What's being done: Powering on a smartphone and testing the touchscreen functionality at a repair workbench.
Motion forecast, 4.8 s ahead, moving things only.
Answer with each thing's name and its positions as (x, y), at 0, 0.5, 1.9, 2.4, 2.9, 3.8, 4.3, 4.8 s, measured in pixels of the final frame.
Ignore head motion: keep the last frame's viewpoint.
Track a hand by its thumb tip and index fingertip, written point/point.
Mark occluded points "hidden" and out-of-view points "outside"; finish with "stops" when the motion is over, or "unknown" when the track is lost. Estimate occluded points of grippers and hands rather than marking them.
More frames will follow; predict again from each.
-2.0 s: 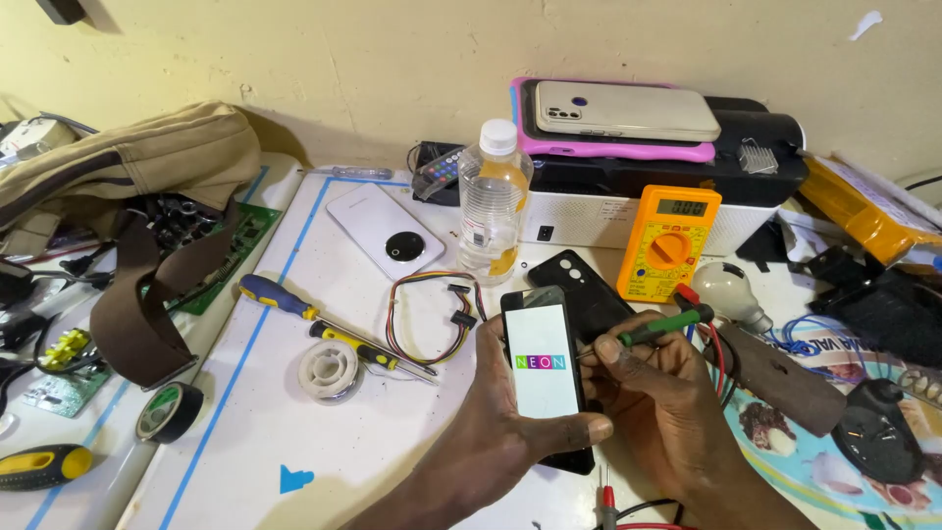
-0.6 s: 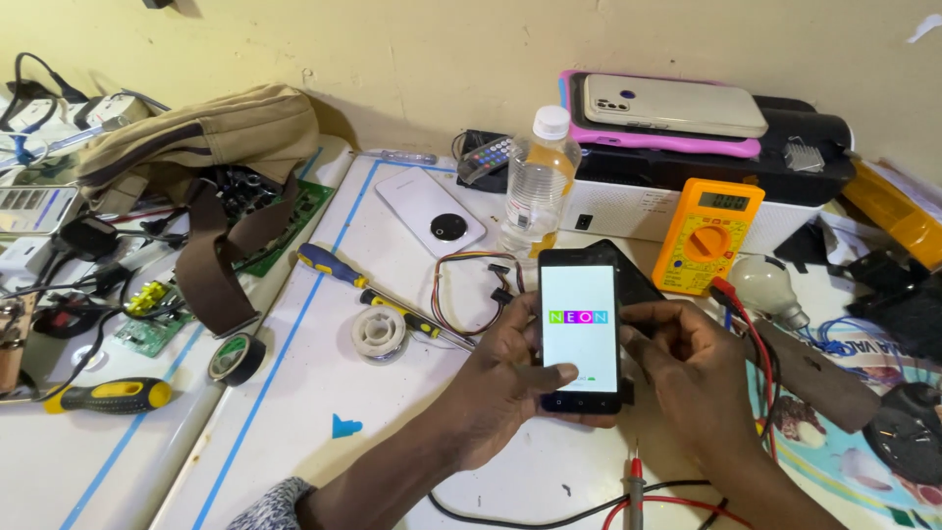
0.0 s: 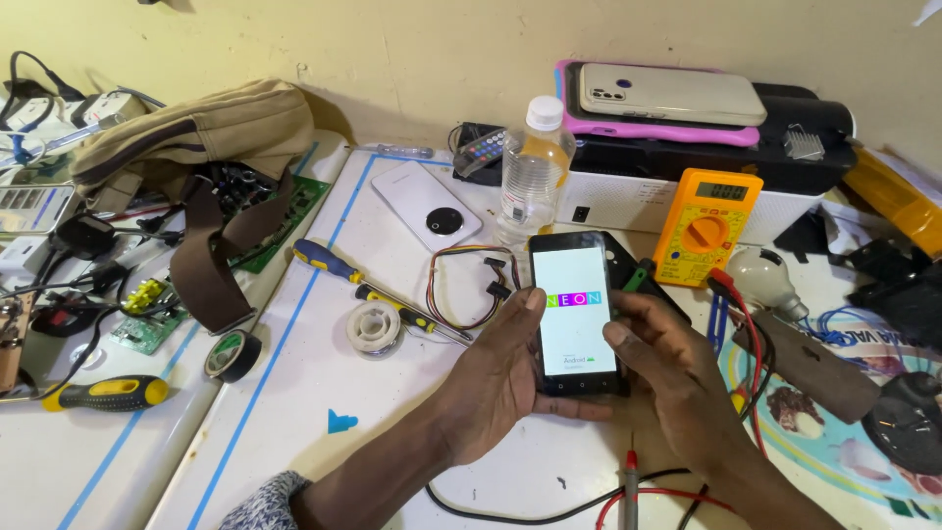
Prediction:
left hand: (539, 293)/(579, 294) (558, 305)/(586, 292) (582, 350)/(587, 301) (581, 355)/(586, 300) (582, 352)/(588, 300) (571, 318)/(592, 301) (559, 308)/(589, 305) (580, 407)/(580, 302)
right hand: (614, 330)/(597, 299) (598, 348)/(579, 299) (594, 351)/(575, 302) (595, 352)/(575, 303) (594, 352)/(573, 304) (591, 378)/(587, 308) (587, 385)/(578, 303) (594, 397)/(580, 304)

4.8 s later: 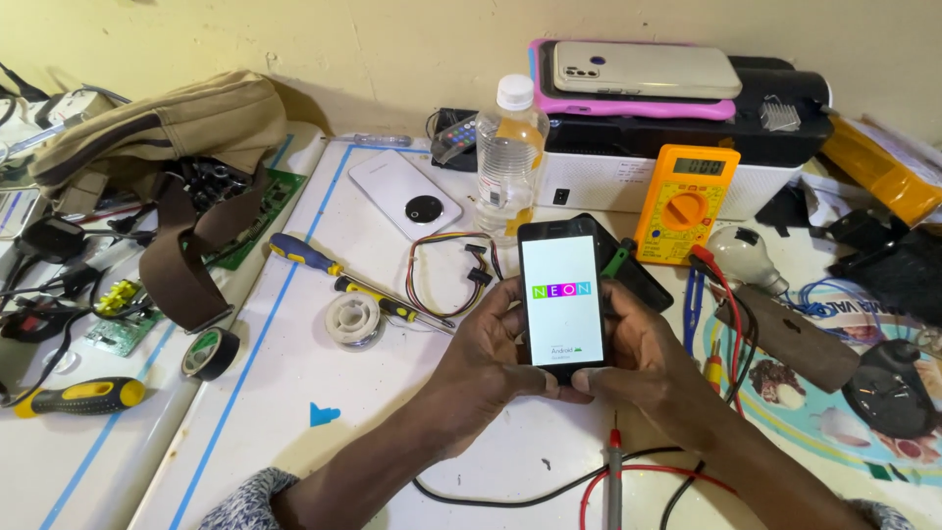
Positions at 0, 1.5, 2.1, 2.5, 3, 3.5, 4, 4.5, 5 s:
left hand: (557, 389)/(556, 285) (533, 294)/(565, 281) (533, 290)/(564, 284) (533, 291)/(565, 283) (532, 290)/(565, 284) stops
right hand: (572, 379)/(558, 288) (570, 375)/(556, 287) (547, 377)/(556, 285) (569, 379)/(557, 285) (567, 376)/(558, 288) (591, 358)/(568, 284) (586, 378)/(560, 290) (583, 379)/(564, 291) (566, 377)/(557, 291)

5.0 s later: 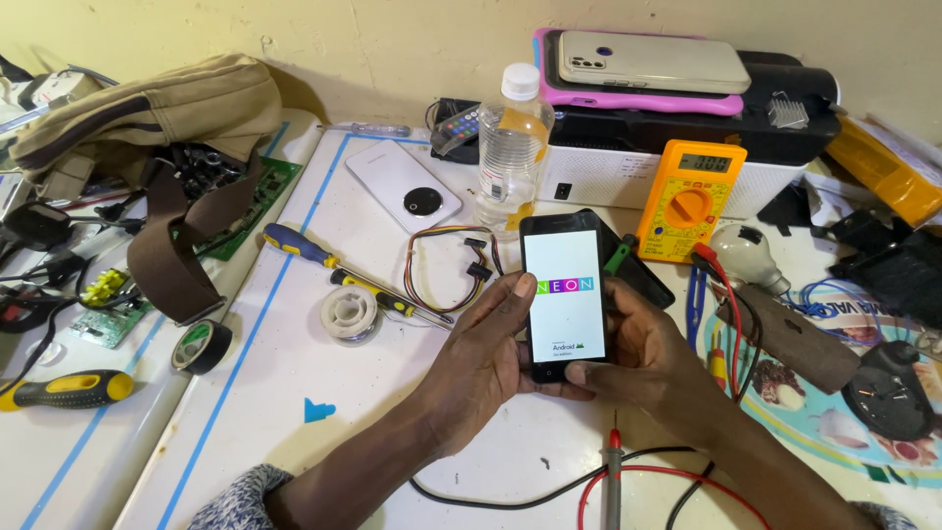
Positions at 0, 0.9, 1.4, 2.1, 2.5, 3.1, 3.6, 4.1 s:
right hand: (568, 375)/(559, 286) (558, 377)/(562, 279) (560, 369)/(559, 282) (571, 366)/(559, 283) (627, 285)/(611, 269) (574, 365)/(564, 299) (605, 316)/(610, 254) (611, 317)/(616, 258)

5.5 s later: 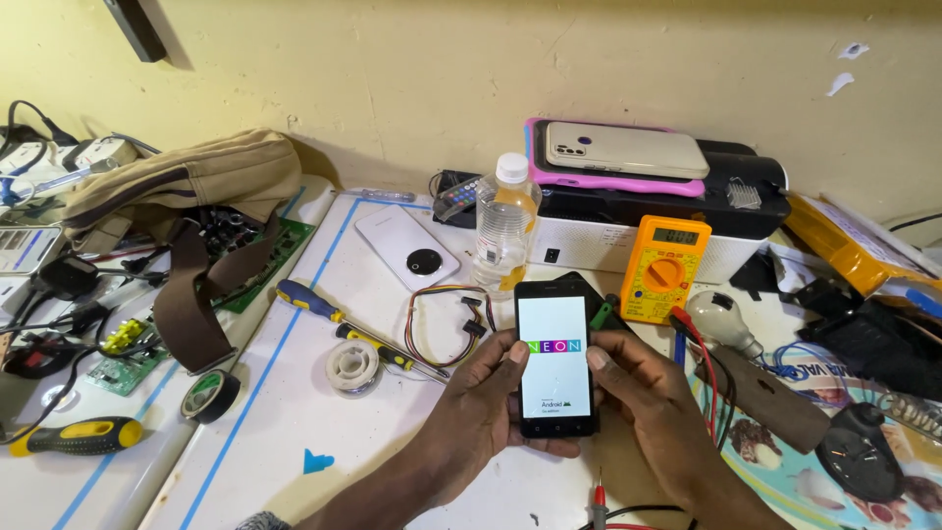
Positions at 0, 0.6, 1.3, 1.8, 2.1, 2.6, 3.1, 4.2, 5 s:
black smartphone with NEON screen: (553, 358) (556, 360) (561, 359) (552, 367) (545, 381) (544, 379) (524, 415) (515, 437) (515, 435)
left hand: (524, 347)/(554, 337) (548, 379)/(554, 339) (542, 431)/(555, 333) (525, 346)/(555, 352) (521, 339)/(529, 371) (563, 407)/(547, 347) (500, 319)/(474, 361) (496, 364)/(498, 362) (491, 359)/(491, 366)
right hand: (590, 358)/(569, 345) (592, 356)/(564, 356) (595, 356)/(566, 351) (582, 370)/(559, 368) (578, 378)/(554, 374) (576, 376)/(549, 365) (551, 405)/(522, 396) (534, 427)/(510, 426) (533, 426)/(511, 427)

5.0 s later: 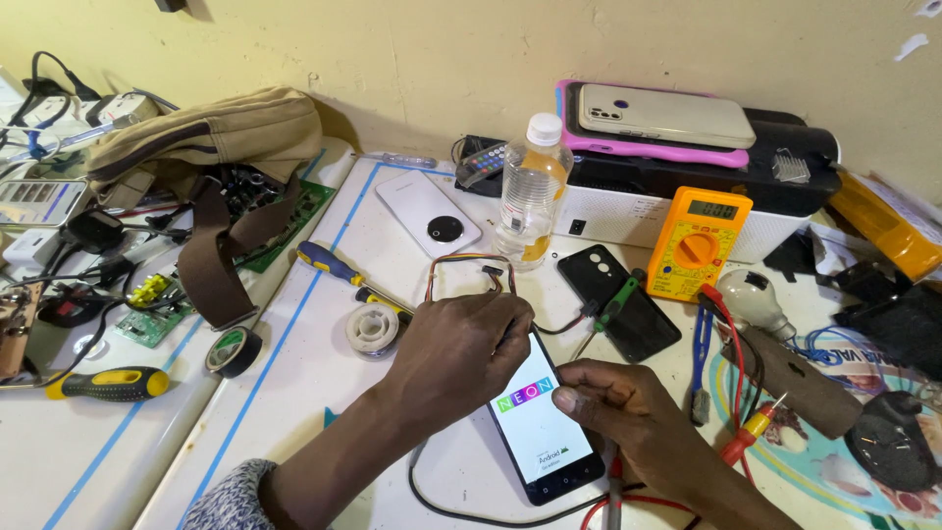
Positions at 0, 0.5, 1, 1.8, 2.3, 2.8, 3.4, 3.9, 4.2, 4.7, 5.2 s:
black smartphone with NEON screen: (534, 405) (535, 401) (540, 396) (576, 343) (595, 320) (597, 323) (581, 332) stops
left hand: (514, 328)/(514, 335) (551, 324)/(545, 324) (571, 362)/(549, 302) (570, 355)/(563, 315) (563, 342)/(577, 339) (568, 390)/(570, 335) (556, 337)/(572, 324) (550, 329)/(572, 316) (553, 335)/(572, 321) (551, 331)/(577, 314) (549, 328)/(580, 310)
right hand: (553, 398)/(530, 398) (556, 393)/(538, 395) (564, 389)/(540, 375) (607, 343)/(589, 336) (626, 336)/(611, 324) (629, 335)/(605, 325) (615, 341)/(591, 336) (611, 338)/(591, 341) (614, 337)/(591, 338) stops

